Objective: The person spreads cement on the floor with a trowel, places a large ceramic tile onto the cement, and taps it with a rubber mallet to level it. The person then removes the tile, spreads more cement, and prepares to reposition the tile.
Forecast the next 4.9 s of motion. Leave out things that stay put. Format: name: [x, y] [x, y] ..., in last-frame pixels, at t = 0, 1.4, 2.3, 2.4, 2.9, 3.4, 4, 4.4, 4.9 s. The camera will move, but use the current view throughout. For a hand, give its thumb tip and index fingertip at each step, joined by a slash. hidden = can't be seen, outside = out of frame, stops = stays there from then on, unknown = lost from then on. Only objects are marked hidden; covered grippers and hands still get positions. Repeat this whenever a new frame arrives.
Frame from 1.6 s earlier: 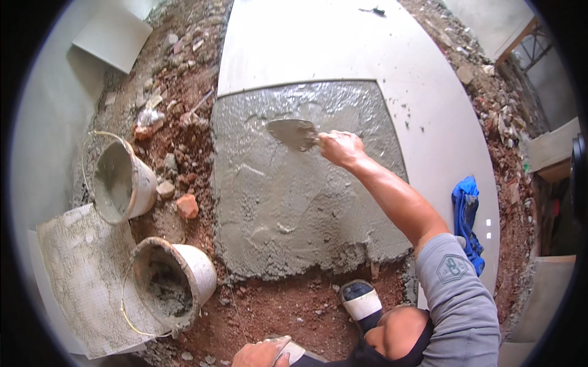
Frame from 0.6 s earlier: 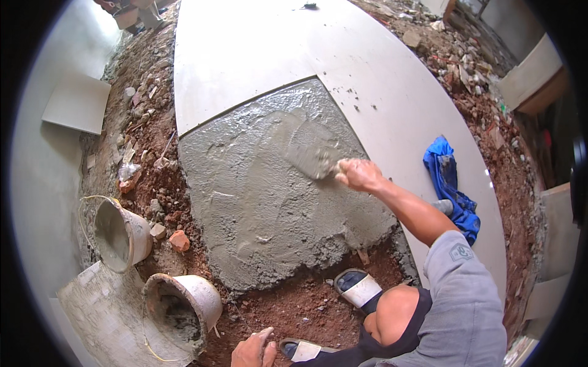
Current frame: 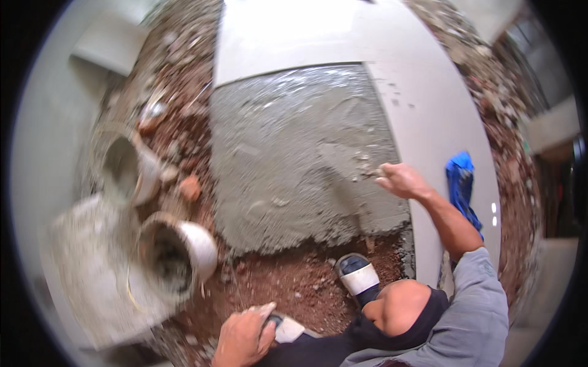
metal trowel with wooden handle: [349, 163] [175, 275] [348, 128] [364, 107] [350, 101] [250, 108] [351, 85] [354, 91] [365, 98]
left hand: [274, 325]/[274, 305] outside [257, 346]/[257, 328] [255, 333]/[254, 314] [258, 308]/[260, 289] [261, 314]/[265, 297] [258, 314]/[262, 297] [258, 308]/[262, 289] [258, 304]/[262, 287]
right hand: [377, 179]/[387, 175] [185, 266]/[187, 254] [374, 153]/[377, 143] [381, 137]/[385, 126] [347, 110]/[343, 119] [254, 122]/[258, 129] [361, 94]/[367, 95] [369, 103]/[373, 102] [370, 109]/[370, 117]

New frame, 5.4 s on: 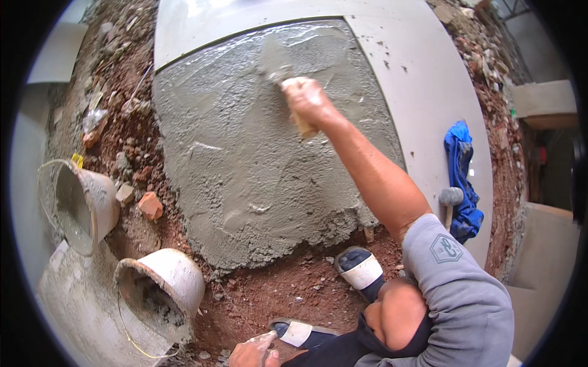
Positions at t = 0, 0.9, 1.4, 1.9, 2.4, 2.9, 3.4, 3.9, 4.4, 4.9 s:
metal trowel with wooden handle: [277, 66] [353, 70] [354, 67] [324, 79] [363, 100] [371, 100] [314, 96] [344, 41] [350, 48] [274, 66]
left hand: [274, 353]/[272, 335] [270, 353]/[268, 334] [268, 348]/[264, 329] [267, 350]/[264, 331] [269, 361]/[265, 342] [261, 362]/[252, 344] outside/[202, 360] unknown
right hand: [282, 86]/[284, 91] [367, 85]/[369, 95] [371, 86]/[371, 99] [335, 100]/[334, 111] [371, 126]/[377, 126] [376, 128]/[375, 131] [346, 121]/[345, 114] [359, 56]/[361, 61] [363, 60]/[362, 74] [273, 88]/[277, 96]

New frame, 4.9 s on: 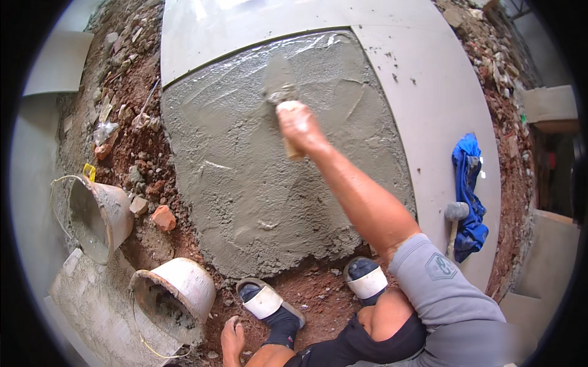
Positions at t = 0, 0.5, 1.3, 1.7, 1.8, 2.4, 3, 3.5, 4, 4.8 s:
metal trowel with wooden handle: [280, 84] [244, 148] [191, 73] [214, 60] [254, 46] [372, 40] [367, 52] [364, 47] [390, 108] [405, 234]
left hand: [238, 325]/[235, 318] [237, 325]/[234, 319] [238, 330]/[238, 326] [252, 337]/[250, 332] [251, 336]/[250, 332] [254, 329]/[254, 324] [242, 321]/[246, 316] [232, 311]/[234, 304] [228, 305]/[232, 298] [231, 281]/[235, 276]
right hand: [280, 108]/[285, 114] [285, 177]/[293, 169] [225, 75]/[227, 73] [250, 58]/[252, 62] [291, 50]/[289, 43] [401, 65]/[400, 53] [369, 62]/[377, 73] [362, 61]/[372, 71] [385, 132]/[396, 135] [404, 310]/[409, 310]

